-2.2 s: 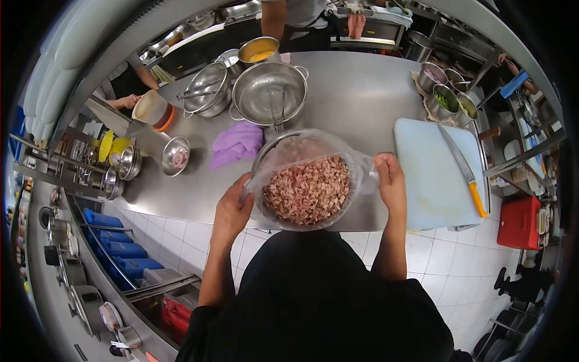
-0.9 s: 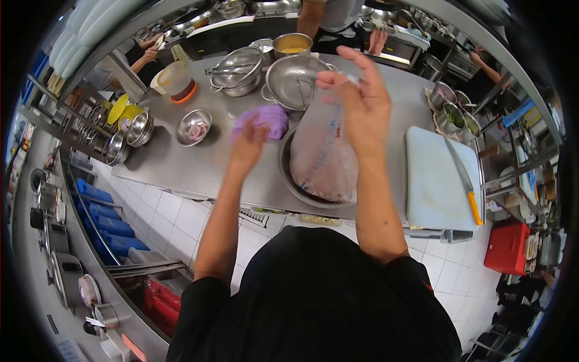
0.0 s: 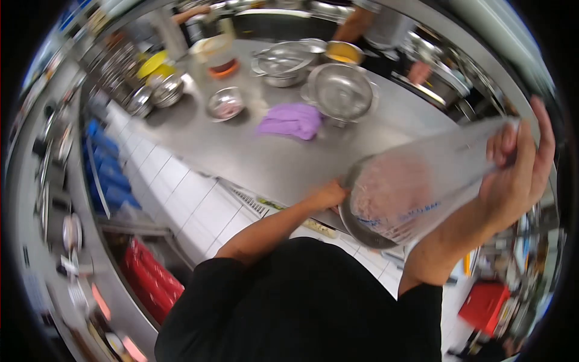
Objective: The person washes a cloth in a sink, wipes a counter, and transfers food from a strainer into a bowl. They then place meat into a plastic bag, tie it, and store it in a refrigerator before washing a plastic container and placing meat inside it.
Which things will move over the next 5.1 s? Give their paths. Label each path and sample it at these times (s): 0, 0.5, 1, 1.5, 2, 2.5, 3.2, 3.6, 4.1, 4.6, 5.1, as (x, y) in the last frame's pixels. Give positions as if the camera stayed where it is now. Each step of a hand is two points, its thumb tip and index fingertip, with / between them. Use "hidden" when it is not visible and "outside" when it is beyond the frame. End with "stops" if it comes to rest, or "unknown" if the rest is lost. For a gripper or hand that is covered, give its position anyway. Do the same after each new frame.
clear plastic bag of chopped meat: (404, 187) (185, 201) (66, 207) (50, 146) (49, 135) (58, 113) (66, 96) (72, 84) (80, 71) (83, 66) (75, 71)
perforated steel strainer bowl: (380, 204) (301, 176) (155, 187) (114, 165) (94, 149) (94, 121) (84, 104) (90, 89) (90, 75) (79, 87) (67, 108)
left hand: (352, 197)/(349, 185) (258, 208)/(262, 192) (131, 216)/(135, 209) (104, 182)/(108, 180) (84, 159)/(86, 158) (82, 130)/(84, 130) (77, 109)/(78, 109) (83, 94)/(84, 94) (84, 82)/(85, 82) (75, 89)/(77, 90) (73, 95)/(73, 101)
right hand: (518, 122)/(521, 98) (174, 85)/(189, 30) (53, 159)/(50, 147) (51, 163)/(46, 162) (51, 141)/(49, 141) (61, 109)/(57, 109) (69, 82)/(66, 81) (73, 74)/(72, 73) (77, 56)/(76, 55) (79, 55)/(78, 54) (71, 64)/(70, 64)

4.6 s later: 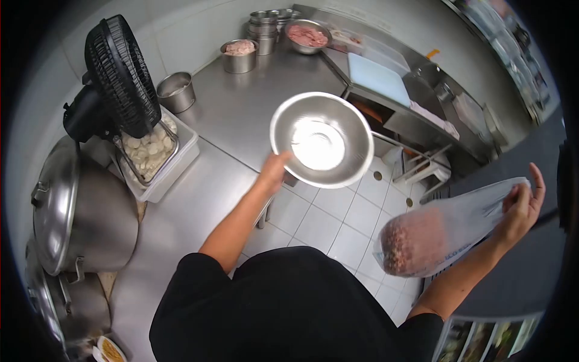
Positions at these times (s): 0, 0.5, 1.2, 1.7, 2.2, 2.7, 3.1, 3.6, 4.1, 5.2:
clear plastic bag of chopped meat: (427, 237) (403, 84) (330, 57) (330, 58) (324, 56) (318, 55) (325, 54) (324, 57) (346, 62) (360, 32)
perforated steel strainer bowl: (321, 140) (226, 98) stops
left hand: (293, 156)/(296, 153) (276, 124)/(256, 132) (324, 59)/(298, 52) (318, 56)/(301, 62) (310, 67)/(288, 66) (308, 64)/(299, 70) (299, 51)/(285, 50) (303, 65)/(298, 64) (323, 67)/(315, 67) (355, 10)/(352, 10)
right hand: (523, 184)/(530, 165) (443, 38)/(443, 26) (345, 13)/(339, 11) (330, 19)/(326, 19) (340, 68)/(334, 68) (288, 63)/(285, 63) (338, 80)/(334, 78) (348, 69)/(343, 68) (347, 25)/(343, 22) (329, 53)/(327, 50)

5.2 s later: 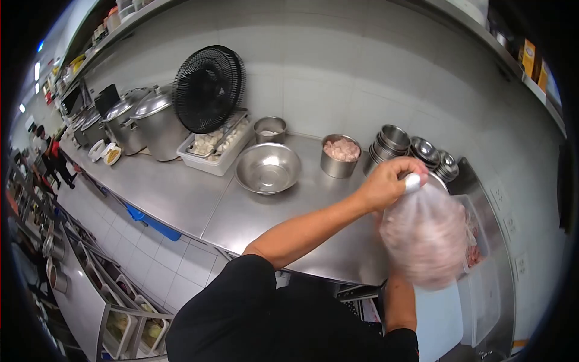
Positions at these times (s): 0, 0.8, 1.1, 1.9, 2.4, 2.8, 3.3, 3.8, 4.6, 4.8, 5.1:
clear plastic bag of chopped meat: (425, 233) (335, 231) (332, 230) (329, 230) (330, 223) (329, 220) (326, 215) (319, 215) (247, 335) (228, 361) outside
left hand: (423, 183)/(422, 180) (344, 208)/(349, 204) (334, 201)/(336, 197) (335, 205)/(334, 208) (332, 203)/(328, 211) (335, 205)/(337, 201) (299, 219)/(297, 206) (222, 243)/(226, 238) outside unknown
right hand: (375, 227)/(378, 222) (380, 194)/(384, 188) (365, 203)/(370, 189) (339, 206)/(340, 200) (336, 207)/(337, 208) (339, 204)/(340, 205) (340, 198)/(347, 187) (329, 207)/(335, 198) (227, 320)/(216, 304) outside/(203, 361) outside

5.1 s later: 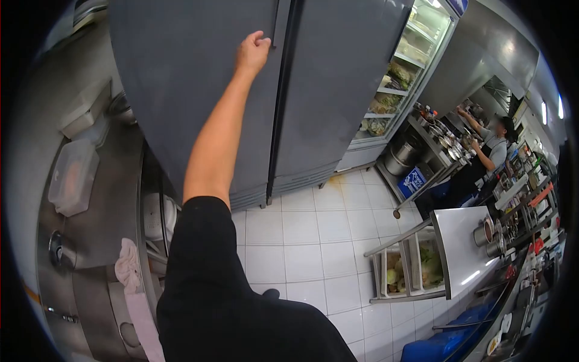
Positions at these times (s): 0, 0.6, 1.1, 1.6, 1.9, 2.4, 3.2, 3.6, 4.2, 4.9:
clear plastic bag of chopped meat: (377, 360) (390, 300) (393, 268) (346, 244) (316, 253) (298, 249) (287, 252) (284, 280) (282, 278) (226, 158)
gray refrigerator door: (190, 95) (198, 61) (194, 138) (119, 223) (109, 223) (106, 226) (115, 221) stops
left hand: (268, 40)/(261, 35) (263, 21)/(257, 23) (235, 53)/(225, 54) (95, 233)/(73, 249) (90, 246)/(73, 264) (102, 259)/(84, 291) (275, 290)/(263, 289) (262, 282)/(250, 281) (255, 282)/(248, 282) (245, 293)/(240, 294)
right hand: (345, 336)/(351, 332) (351, 339)/(352, 338) (386, 274)/(385, 274) (355, 253)/(354, 249) (328, 258)/(326, 254) (307, 255)/(303, 250) (289, 254)/(291, 250) (283, 282)/(285, 279) (281, 281)/(284, 277) (232, 149)/(237, 144)

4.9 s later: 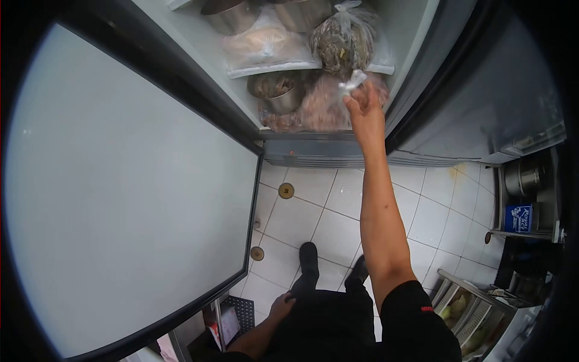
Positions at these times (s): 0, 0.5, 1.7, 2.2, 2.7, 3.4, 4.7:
clear plastic bag of chopped meat: (332, 103) (342, 94) hidden hidden hidden hidden hidden
empty clear plastic container: (120, 343) (120, 343) (120, 343) (120, 343) (120, 343) (120, 343) (91, 341)
left hand: (295, 299)/(289, 293) (219, 319)/(222, 316) outside outside outside outside outside
right hand: (351, 106)/(362, 95) (399, 336)/(398, 330) (417, 278)/(420, 275) (372, 148)/(383, 118) outside (321, 239)/(316, 228) (127, 169)/(129, 154)

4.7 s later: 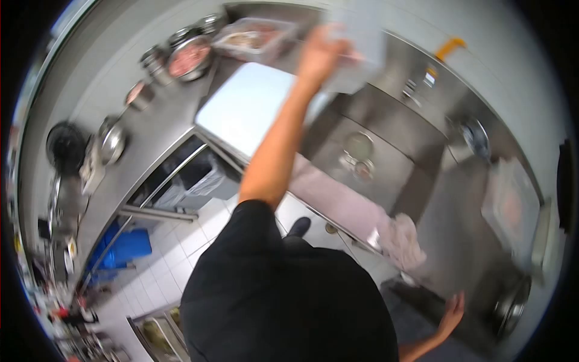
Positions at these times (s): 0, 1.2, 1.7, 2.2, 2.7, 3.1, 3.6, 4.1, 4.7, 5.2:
perforated steel strainer bowl: (112, 144) (112, 144) (112, 144) (112, 144) (112, 144) (112, 144) (112, 144) (112, 144) (131, 158) (251, 199)
empty clear plastic container: (356, 41) (272, 98) (315, 33) (316, 56) stops
left hand: (347, 43)/(340, 33) (215, 138)/(219, 129) (334, 71)/(332, 54) (353, 61)/(341, 39) (239, 273)/(231, 269) (260, 316)/(259, 319) (184, 300)/(186, 300) (184, 278)/(187, 279) (176, 273)/(178, 270) (187, 244)/(184, 246)
right hand: (455, 297)/(462, 291) (453, 250)/(460, 241) (446, 275)/(454, 268) (440, 281)/(448, 273) (413, 207)/(415, 193) (296, 217)/(296, 202) (196, 202)/(198, 189) (127, 163)/(122, 148) (149, 165)/(144, 160) (255, 245)/(267, 242)

